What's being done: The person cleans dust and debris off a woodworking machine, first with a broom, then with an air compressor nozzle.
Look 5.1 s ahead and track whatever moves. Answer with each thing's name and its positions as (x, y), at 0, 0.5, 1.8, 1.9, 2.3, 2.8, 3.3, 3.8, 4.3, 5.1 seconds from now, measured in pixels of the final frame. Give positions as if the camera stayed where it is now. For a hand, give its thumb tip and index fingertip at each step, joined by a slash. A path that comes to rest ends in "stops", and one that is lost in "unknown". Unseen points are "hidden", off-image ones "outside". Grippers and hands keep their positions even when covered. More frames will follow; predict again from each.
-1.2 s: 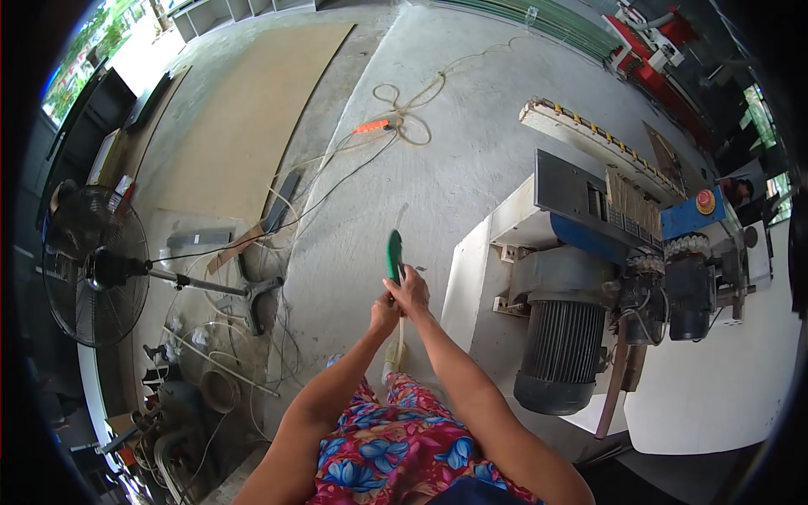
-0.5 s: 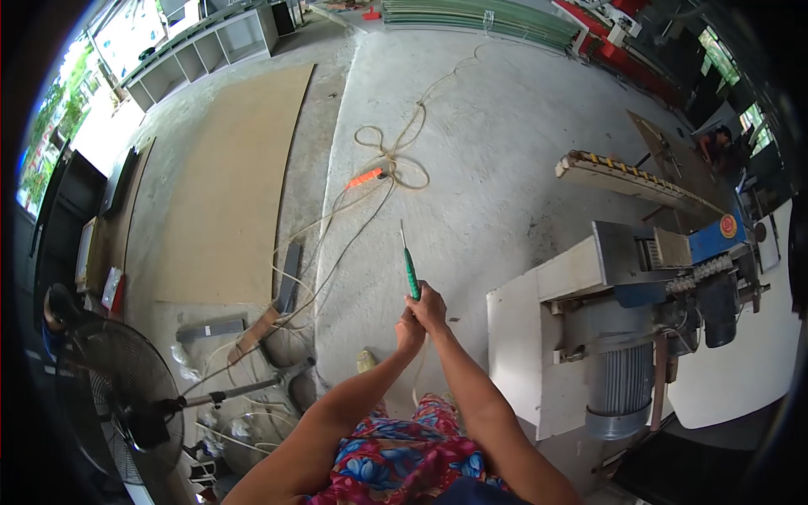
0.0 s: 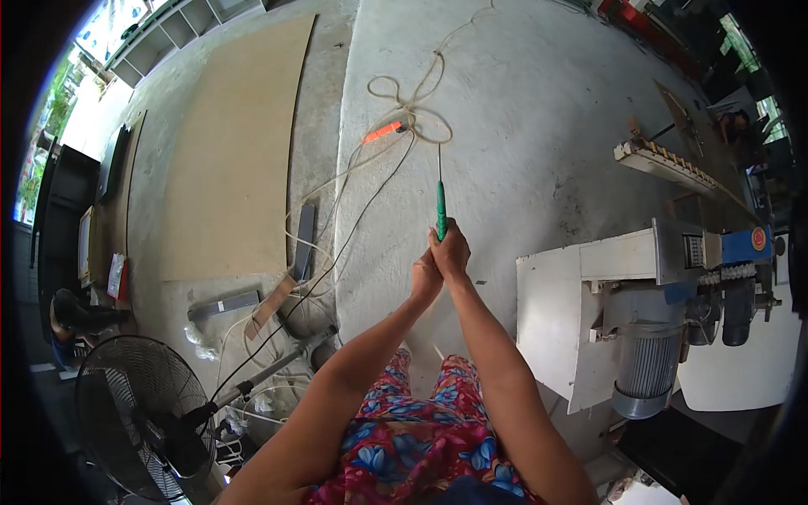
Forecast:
green air blow gun with hose: (441, 208) (421, 166) (471, 86) (475, 83) (508, 108) (542, 183) (543, 209) (556, 193) (520, 156) (526, 221)
left hand: (446, 254)/(442, 250) (449, 217)/(444, 218) (477, 116)/(472, 119) (484, 111)/(479, 115) (507, 129)/(503, 133) (520, 196)/(517, 199) (511, 211)/(514, 212) (523, 191)/(526, 193) (505, 171)/(503, 172) (496, 213)/(493, 215)
right hand: (431, 230)/(441, 226) (420, 194)/(437, 184) (460, 97)/(468, 104) (466, 93)/(472, 101) (493, 114)/(500, 127) (527, 178)/(530, 193) (526, 200)/(528, 210) (540, 182)/(541, 194) (509, 153)/(513, 164) (517, 208)/(511, 223)

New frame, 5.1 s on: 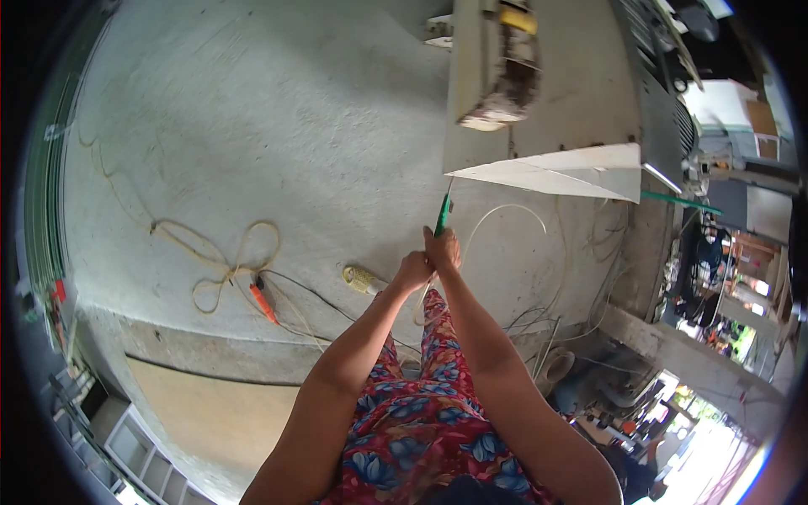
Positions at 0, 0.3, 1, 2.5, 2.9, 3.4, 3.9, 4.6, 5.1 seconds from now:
green air blow gun with hose: (443, 215) (487, 262) (564, 311) (691, 284) (754, 258) (729, 246) (694, 257) (705, 258) (699, 263)
left hand: (434, 266)/(432, 264) (464, 298)/(455, 295) (543, 326)/(539, 324) (648, 282)/(646, 277) (666, 254)/(664, 247) (642, 243)/(634, 238) (654, 245)/(647, 239) (643, 229)/(637, 224) (643, 237)/(636, 232)
right hand: (427, 228)/(441, 235) (468, 265)/(469, 276) (550, 303)/(539, 311) (684, 286)/(682, 280) (748, 248)/(746, 242) (725, 246)/(723, 247) (691, 260)/(689, 261) (702, 262)/(700, 264) (694, 259)/(691, 263)

